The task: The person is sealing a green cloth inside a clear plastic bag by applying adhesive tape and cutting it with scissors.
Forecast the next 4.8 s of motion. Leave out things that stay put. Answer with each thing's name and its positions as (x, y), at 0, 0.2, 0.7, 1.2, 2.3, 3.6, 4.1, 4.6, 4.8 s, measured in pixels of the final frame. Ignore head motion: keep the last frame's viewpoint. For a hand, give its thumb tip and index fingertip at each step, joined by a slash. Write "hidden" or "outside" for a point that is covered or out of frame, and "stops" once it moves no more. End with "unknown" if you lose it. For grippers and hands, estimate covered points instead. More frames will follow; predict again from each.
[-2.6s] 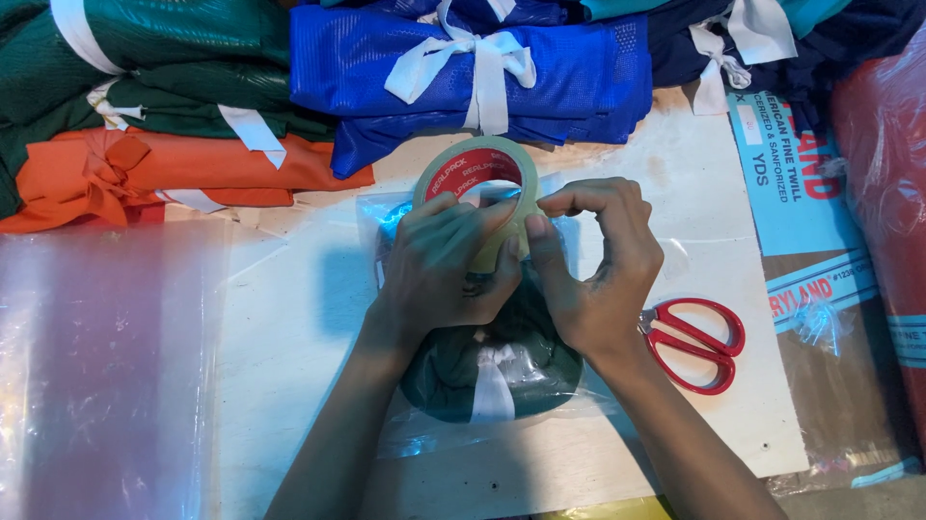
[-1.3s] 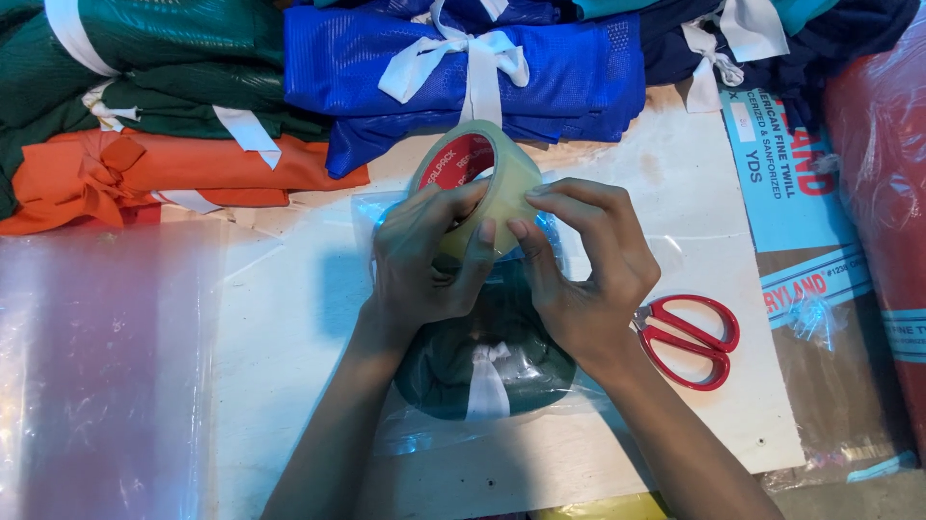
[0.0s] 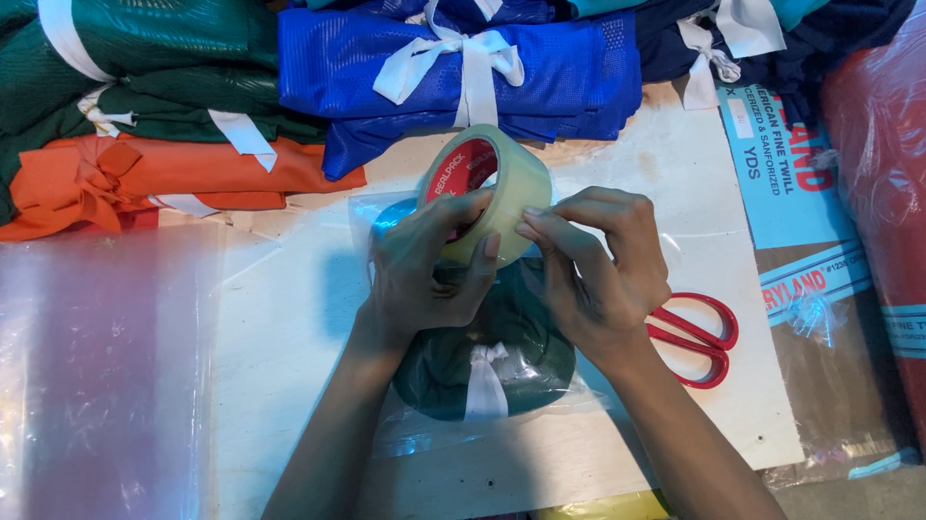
roll of clear tape with red core: (485, 192) (482, 193) (473, 198) (474, 194) (477, 196) (499, 203) (516, 203) (506, 205) (507, 205)
left hand: (501, 246)/(492, 189) (502, 247)/(492, 191) (504, 239)/(497, 191) (499, 241)/(492, 193) (506, 240)/(495, 191) (485, 223)/(491, 226) (511, 222)/(511, 219) (470, 227)/(497, 220) (496, 212)/(503, 215)

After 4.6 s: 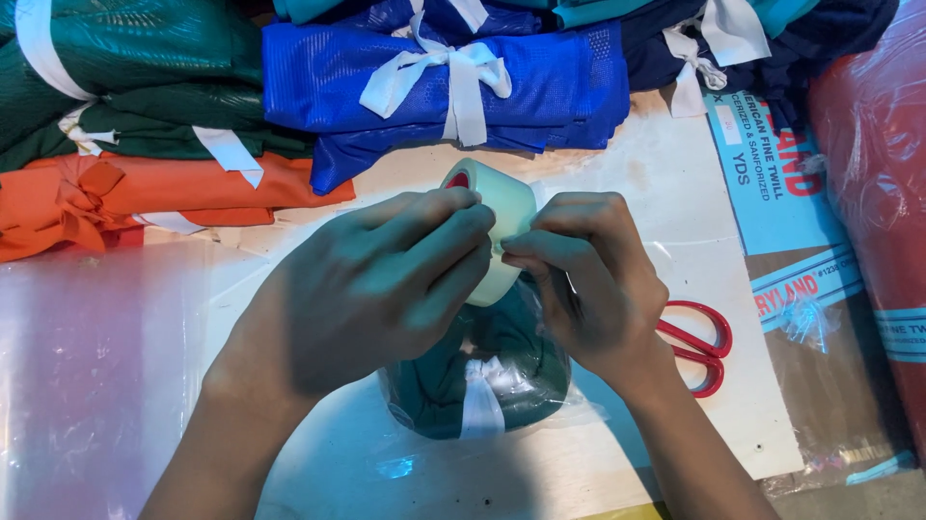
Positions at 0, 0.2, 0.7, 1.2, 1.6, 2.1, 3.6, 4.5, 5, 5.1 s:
roll of clear tape with red core: (493, 225) (494, 226) (480, 227) (478, 223) (472, 224) (454, 233) (484, 243) (474, 239) (480, 245) (483, 245)
left hand: (457, 247)/(484, 240) (483, 233)/(490, 235) (441, 270)/(474, 244) (479, 248)/(488, 235) (486, 251)/(488, 240) (480, 252)/(476, 244) (528, 293)/(504, 211) (517, 285)/(493, 196) (521, 296)/(501, 205) (524, 296)/(502, 212)
right hand: (521, 253)/(515, 241) (526, 254)/(513, 239) (504, 251)/(510, 238) (504, 249)/(510, 240) (501, 256)/(510, 249) (489, 285)/(482, 269) (531, 233)/(534, 233) (504, 247)/(517, 212) (549, 214)/(536, 231) (560, 218)/(540, 233)

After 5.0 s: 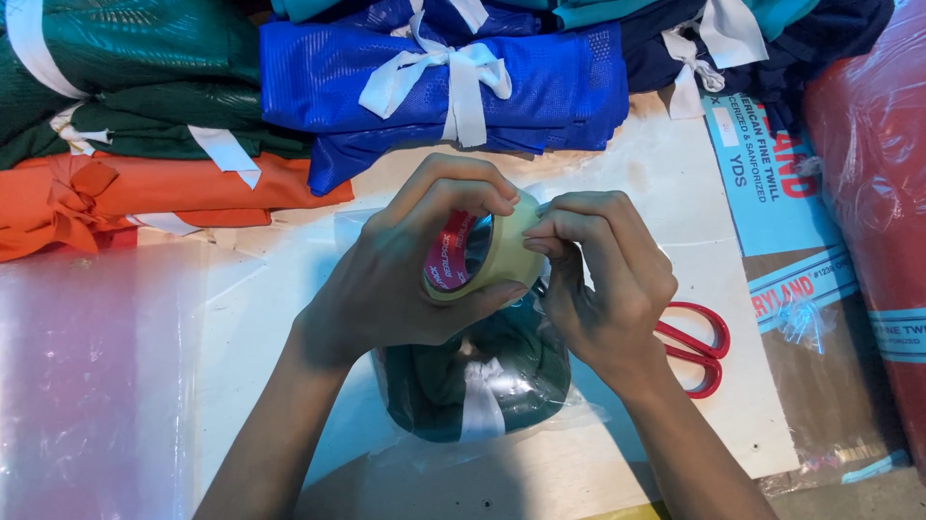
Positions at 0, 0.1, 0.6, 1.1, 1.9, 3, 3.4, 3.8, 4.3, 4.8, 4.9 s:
roll of clear tape with red core: (485, 246) (487, 246) (481, 243) (482, 247) (491, 270) (486, 286) (484, 292) (476, 297) stops
left hand: (526, 297)/(507, 206) (529, 297)/(508, 213) (525, 286)/(507, 202) (522, 291)/(505, 193) (512, 330)/(509, 221) (505, 285)/(454, 212) (507, 308)/(458, 228) (495, 304)/(437, 223) (493, 315)/(445, 229) (498, 315)/(491, 239) (501, 317)/(492, 234)
right hand: (553, 216)/(541, 232) (564, 219)/(545, 234) (521, 242)/(528, 181) (526, 237)/(525, 235) (568, 216)/(558, 235) (518, 227)/(526, 227) (514, 218)/(519, 222) (480, 251)/(487, 243) (475, 205)/(488, 215) (464, 202)/(479, 206) (471, 221)/(481, 173)

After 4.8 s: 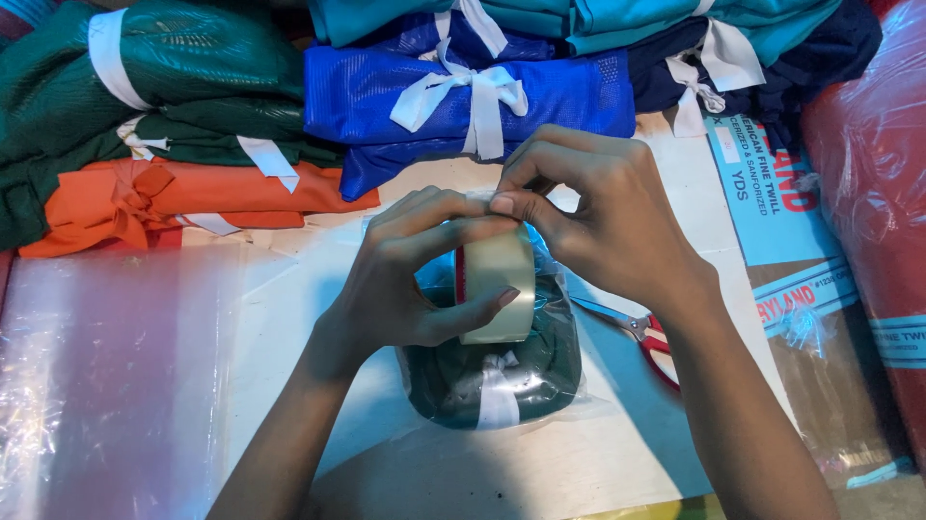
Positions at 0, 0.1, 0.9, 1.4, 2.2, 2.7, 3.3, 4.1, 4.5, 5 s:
red-handled scissors: (651, 335) (651, 335) (671, 342) (673, 288) (552, 209) (528, 234) (518, 244) (540, 211) (522, 244) (596, 256)
left hand: (517, 297)/(512, 228) (519, 299)/(513, 224) (510, 281)/(510, 212) (510, 252)/(504, 177) (492, 249)/(488, 213) (503, 248)/(487, 203) (528, 282)/(483, 196) (544, 276)/(494, 201) (499, 264)/(501, 220) (496, 250)/(491, 229)
right hand: (489, 196)/(502, 201) (497, 210)/(505, 171) (675, 369)/(704, 348) (679, 331)/(667, 288) (516, 252)/(543, 205) (525, 252)/(532, 202) (523, 262)/(524, 206) (530, 225)/(544, 194) (514, 253)/(530, 208) (547, 287)/(582, 270)

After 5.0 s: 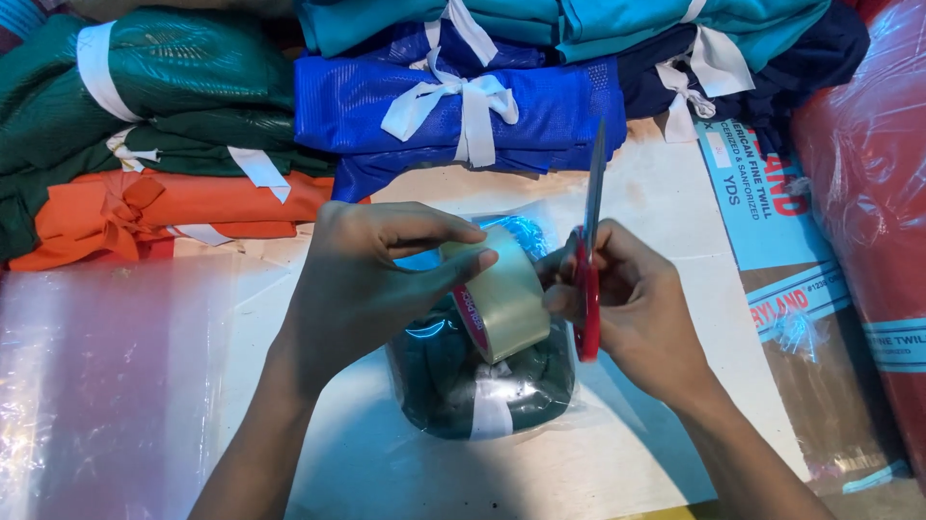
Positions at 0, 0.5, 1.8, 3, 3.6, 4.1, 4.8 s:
roll of clear tape with red core: (498, 296) (498, 314) (496, 333) (497, 329) (490, 335) (491, 335) (496, 326)
red-handled scissors: (587, 267) (569, 340) (578, 410) (610, 287) (592, 284) (592, 271) (651, 287)
left hand: (488, 263)/(483, 242) (484, 272)/(462, 272) (477, 256)/(458, 255) (463, 255)/(469, 240) (467, 253)/(466, 254) (461, 257)/(459, 254) (440, 237)/(455, 231)
right hand: (541, 298)/(575, 280) (502, 363)/(537, 330) (515, 420)/(563, 391) (608, 378)/(620, 275) (593, 361)/(603, 279) (599, 343)/(635, 273) (630, 314)/(660, 309)

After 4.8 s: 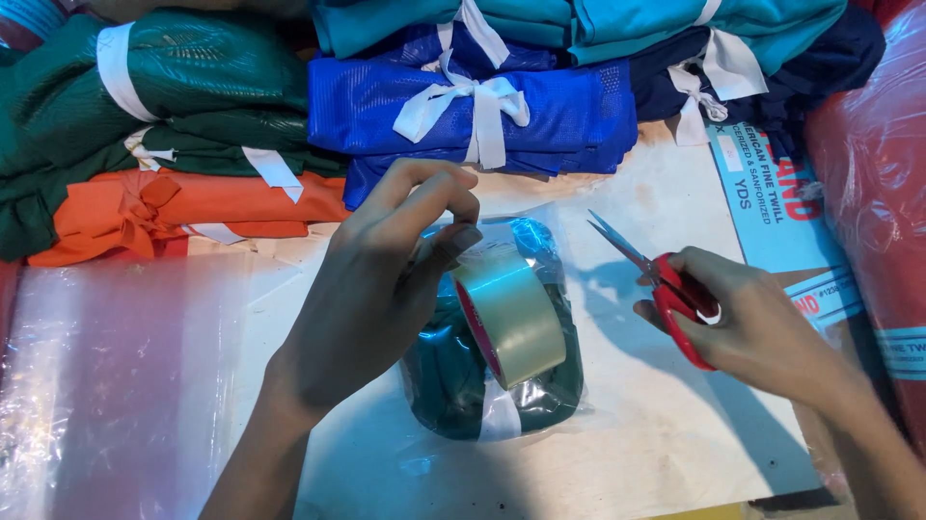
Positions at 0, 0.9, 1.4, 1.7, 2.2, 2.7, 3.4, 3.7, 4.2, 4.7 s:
roll of clear tape with red core: (511, 318) (511, 318) (530, 304) (684, 168) (676, 172) stops
red-handled scissors: (664, 285) (635, 274) (673, 270) stops
cut piece of clear tape: (469, 240) (473, 241) (486, 219) (476, 198) (540, 272) (563, 221) (570, 228) (557, 244) (538, 272) (571, 251)
clear plastic bag with green cloth: (479, 344) (479, 344) (479, 344) (479, 344) (479, 344) (479, 344) (479, 344) (487, 325) (486, 317) (488, 316)
left hand: (456, 233)/(470, 227) (467, 236)/(475, 232) (476, 212)/(476, 209) (462, 192)/(462, 189) (533, 266)/(534, 268) (503, 215)/(492, 181) (516, 232)/(507, 189) (544, 241)/(526, 199) (543, 242)/(525, 191) (536, 238)/(519, 258)
right hand: (641, 312)/(671, 308) (639, 297)/(657, 260) (581, 355)/(576, 317) (702, 206)/(706, 189) (593, 212)/(543, 306) (577, 220)/(566, 211) (591, 246)/(581, 219) (579, 235)/(565, 231) (549, 260)/(537, 275) (582, 232)/(571, 256)

